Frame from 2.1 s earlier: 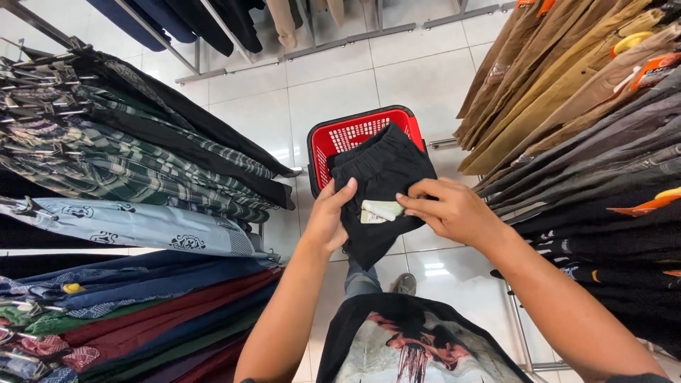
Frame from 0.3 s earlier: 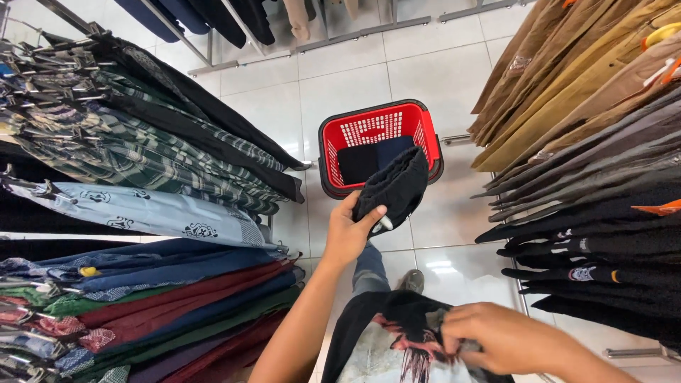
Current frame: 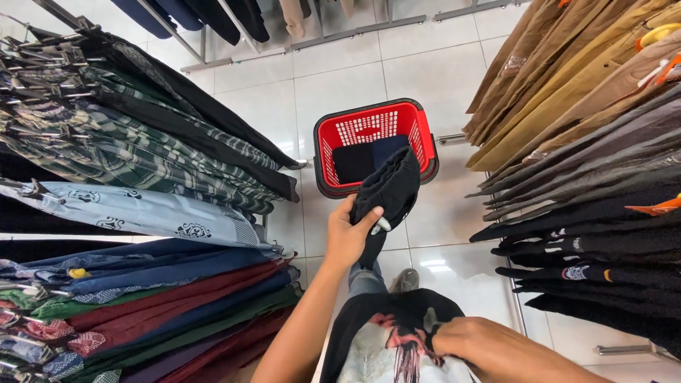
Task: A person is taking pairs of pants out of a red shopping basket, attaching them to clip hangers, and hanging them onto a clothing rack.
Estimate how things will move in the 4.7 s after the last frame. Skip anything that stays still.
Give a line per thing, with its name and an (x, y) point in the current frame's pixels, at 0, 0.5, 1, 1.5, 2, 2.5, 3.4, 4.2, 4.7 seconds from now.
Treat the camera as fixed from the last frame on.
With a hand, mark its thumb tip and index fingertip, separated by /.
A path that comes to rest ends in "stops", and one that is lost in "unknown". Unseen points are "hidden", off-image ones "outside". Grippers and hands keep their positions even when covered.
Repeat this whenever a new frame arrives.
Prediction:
black shorts: (387, 194) (400, 188) (392, 200) (376, 206) (390, 206) (382, 195) (389, 208) (380, 228) (384, 201)
left hand: (381, 208)/(377, 196) (400, 230)/(396, 209) (380, 198)/(363, 184) (345, 205)/(342, 187) (333, 209)/(322, 208) (303, 202)/(292, 199) (312, 206)/(314, 194) (323, 249)/(325, 245) (326, 191)/(328, 187)
right hand: outside/(438, 364) (382, 256)/(407, 186) (429, 214)/(419, 195) (450, 197)/(450, 196) (445, 203)/(450, 196) (465, 176)/(468, 170) (463, 185)/(462, 176) (430, 234)/(438, 229) (412, 166)/(417, 162)

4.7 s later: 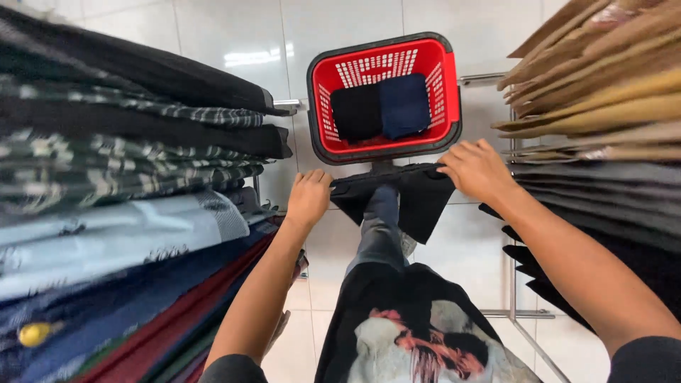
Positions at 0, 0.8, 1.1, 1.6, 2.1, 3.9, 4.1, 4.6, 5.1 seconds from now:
black shorts: (394, 189) (379, 73) (386, 104) stops
left hand: (326, 188)/(328, 183) (338, 37)/(326, 26) (349, 95)/(336, 82) (389, 201)/(385, 202) (433, 274)/(436, 258) outside outside outside outside
right hand: (437, 169)/(444, 163) (406, 20)/(410, 5) (404, 85)/(412, 71) (437, 244)/(436, 236) outside outside outside outside outside

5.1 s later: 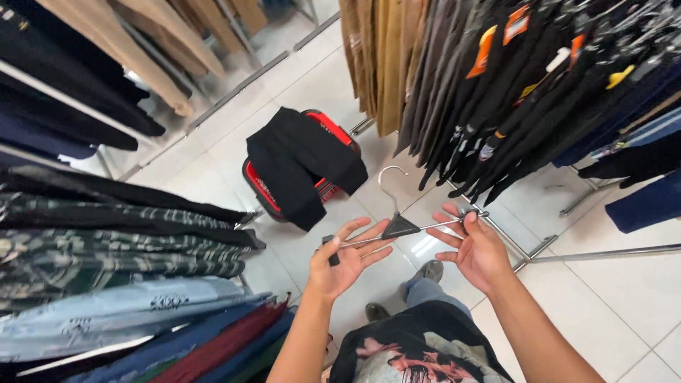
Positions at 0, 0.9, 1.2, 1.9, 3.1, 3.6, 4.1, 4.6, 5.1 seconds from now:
metal clip hanger with black clips: (399, 228) (392, 257) (383, 270) (391, 258) (399, 280) (390, 269) (383, 250) (373, 202) (331, 194)
left hand: (337, 241)/(366, 221) (337, 274)/(363, 240) (362, 279)/(380, 245) (357, 272)/(337, 252) (355, 313)/(358, 285) (339, 272)/(342, 300) (339, 232)/(355, 226) (363, 221)/(361, 211) (322, 209)/(318, 204)
right hand: (471, 213)/(446, 205) (403, 258)/(393, 256) (394, 269)/(386, 270) (396, 267)/(395, 254) (391, 279)/(381, 278) (384, 273)/(377, 268) (380, 248)/(373, 243) (370, 202)/(367, 196) (370, 177)/(391, 169)

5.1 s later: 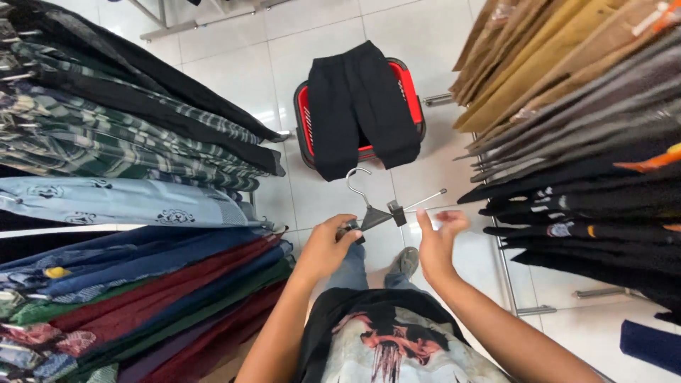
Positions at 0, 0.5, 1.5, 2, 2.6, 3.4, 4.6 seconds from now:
black shorts: (359, 106) (359, 106) (359, 106) (361, 115) (358, 118) (311, 198) (312, 270)
metal clip hanger with black clips: (375, 218) (343, 209) (384, 65) (383, 49) (428, 72) (434, 154) (326, 258)
left hand: (358, 231)/(355, 218) (329, 220)/(330, 188) (324, 99)/(315, 102) (323, 76)/(318, 72) (302, 93)/(297, 90) (236, 197)/(245, 192) (284, 273)/(282, 271)
right hand: (423, 211)/(450, 216) (335, 224)/(334, 207) (378, 71)/(381, 63) (374, 55)/(378, 55) (415, 79)/(418, 76) (408, 175)/(426, 124) (315, 266)/(314, 248)

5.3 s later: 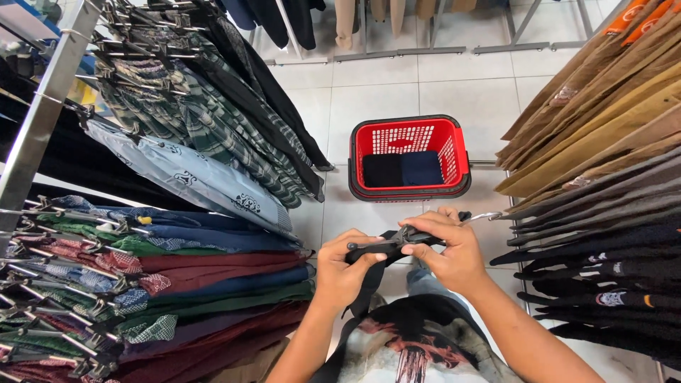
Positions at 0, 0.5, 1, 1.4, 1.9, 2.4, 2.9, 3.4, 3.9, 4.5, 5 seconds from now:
black shorts: (381, 262) (393, 258) (379, 259) (400, 249) (404, 252) (415, 262) (403, 271) (395, 274) (394, 268) (402, 258) (405, 249)
metal clip hanger with black clips: (420, 235) (426, 235) (373, 229) (390, 227) (397, 226) (387, 243) (377, 252) (373, 253) (370, 252) (381, 243) (400, 222)
left hand: (385, 251)/(383, 242) (392, 244)/(389, 233) (345, 239)/(342, 228) (368, 241)/(363, 234) (379, 239)/(375, 236) (420, 262)/(400, 223) (394, 259)/(394, 245) (391, 258)/(391, 248) (394, 258)/(393, 249) (412, 252)/(404, 234) (370, 242)/(356, 245)
right hand: (401, 247)/(403, 225) (420, 259)/(407, 235) (454, 235)/(450, 217) (441, 224)/(434, 219) (429, 243)/(424, 231) (409, 258)/(411, 251) (412, 262)/(409, 254) (414, 267)/(409, 263) (411, 265)/(404, 260) (413, 261)/(412, 241) (440, 233)/(438, 231)

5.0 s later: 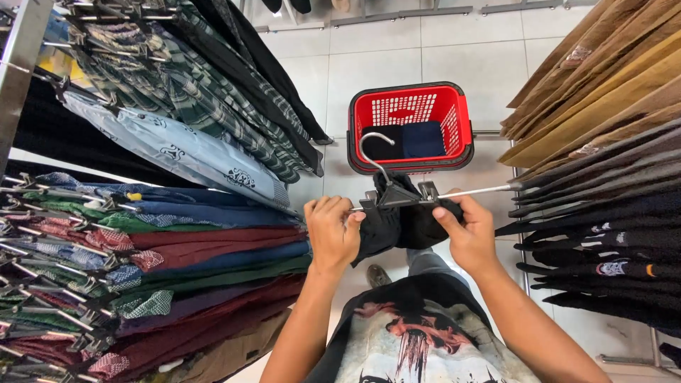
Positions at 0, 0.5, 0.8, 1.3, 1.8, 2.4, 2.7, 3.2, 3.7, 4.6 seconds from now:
black shorts: (402, 223) (400, 218) (393, 207) (405, 220) (400, 218) (392, 217) (391, 216) (389, 225) (367, 219) (410, 133)
metal clip hanger with black clips: (397, 196) (397, 199) (403, 199) (396, 197) (388, 199) (389, 193) (390, 189) (408, 207) (396, 166) (435, 67)
left hand: (365, 218)/(351, 221) (386, 210)/(343, 230) (387, 206)/(345, 229) (368, 204)/(338, 223) (343, 206)/(332, 191) (317, 203)/(309, 198) (315, 200)/(305, 196) (350, 220)/(341, 212) (337, 180)/(329, 167) (330, 225)/(328, 198)
right hand: (438, 207)/(437, 204) (415, 209)/(449, 186) (414, 206)/(456, 184) (450, 190)/(463, 175) (462, 196)/(473, 189) (466, 185)/(478, 179) (469, 182)/(479, 172) (418, 216)/(412, 209) (395, 179)/(388, 174) (413, 77)/(443, 94)

